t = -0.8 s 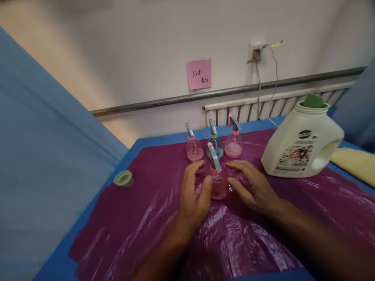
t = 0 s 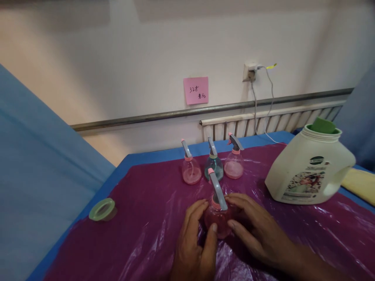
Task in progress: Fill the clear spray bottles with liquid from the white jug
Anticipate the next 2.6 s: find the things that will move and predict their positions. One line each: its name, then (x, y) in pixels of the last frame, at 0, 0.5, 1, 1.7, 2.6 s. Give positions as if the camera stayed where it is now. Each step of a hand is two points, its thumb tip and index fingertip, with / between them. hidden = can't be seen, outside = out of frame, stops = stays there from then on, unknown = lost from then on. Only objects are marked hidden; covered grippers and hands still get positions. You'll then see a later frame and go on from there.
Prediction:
left hand: (209, 224)/(206, 206) (209, 226)/(205, 204) (211, 226)/(204, 201) (211, 228)/(205, 202) (219, 230)/(206, 202)
right hand: (232, 224)/(225, 202) (229, 229)/(224, 199) (229, 230)/(224, 197) stops

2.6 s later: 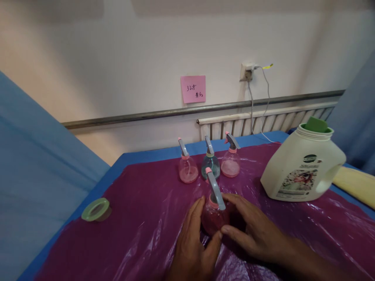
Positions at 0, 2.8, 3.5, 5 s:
right hand: (224, 230)/(220, 197) (226, 236)/(217, 199) (223, 242)/(216, 202) (223, 241)/(217, 200)

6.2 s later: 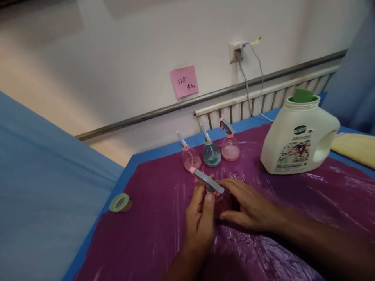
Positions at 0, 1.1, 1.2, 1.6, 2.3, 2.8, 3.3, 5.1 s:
clear pink spray bottle: (219, 203) (217, 201) (219, 201) (218, 199) (219, 198) (221, 199) (223, 199) (228, 194)
grey and pink spray head with tube: (208, 181) (210, 180) (210, 180) (206, 178) (204, 179) (214, 177) (211, 181) (126, 249)
left hand: (212, 192)/(213, 181) (217, 194)/(211, 181) (214, 193)/(215, 181) (224, 203)/(210, 182) (227, 205)/(211, 182) (230, 206)/(220, 186) (231, 207)/(220, 184) (230, 209)/(216, 182)
right hand: (220, 217)/(212, 186) (220, 218)/(214, 187) (221, 217)/(214, 188) (224, 210)/(217, 184) (231, 213)/(220, 180) (228, 191)/(214, 166) (216, 191)/(201, 185) (125, 254)/(131, 249)

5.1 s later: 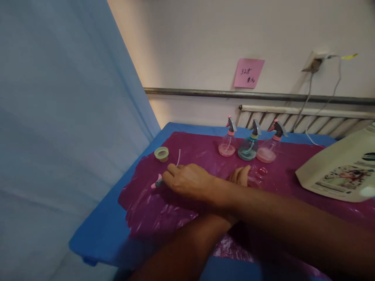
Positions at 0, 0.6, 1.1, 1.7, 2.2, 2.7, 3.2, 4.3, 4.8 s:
clear pink spray bottle: (258, 180) (253, 181) (248, 177) (248, 177) (250, 177) (250, 177) (251, 179) (248, 167) (251, 160)
grey and pink spray head with tube: (161, 182) (164, 188) (171, 182) stops
white jug with green spout: (346, 168) (346, 168) (346, 168) (346, 158) outside outside (315, 154) hidden (327, 167)
left hand: (256, 191)/(248, 166) (261, 193)/(247, 165) (253, 185)/(241, 160) (248, 184)/(239, 158) (253, 185)/(244, 163) (254, 187)/(242, 163) (255, 190)/(244, 164) (253, 176)/(241, 150) (253, 169)/(248, 146)
right hand: (171, 181)/(170, 181) (166, 200)/(172, 189) (335, 156)/(345, 146) (369, 164)/(371, 163) outside outside (338, 145)/(335, 143) unknown

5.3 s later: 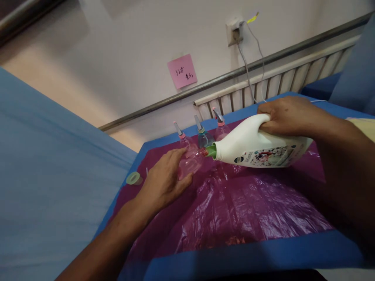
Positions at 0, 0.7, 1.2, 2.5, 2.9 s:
clear pink spray bottle: (191, 162) (191, 158) (192, 157) (194, 155) (194, 154)
left hand: (189, 173)/(187, 151) (185, 170)/(189, 144) (183, 168)/(187, 147) (182, 166)/(192, 144) (182, 165)/(193, 143)

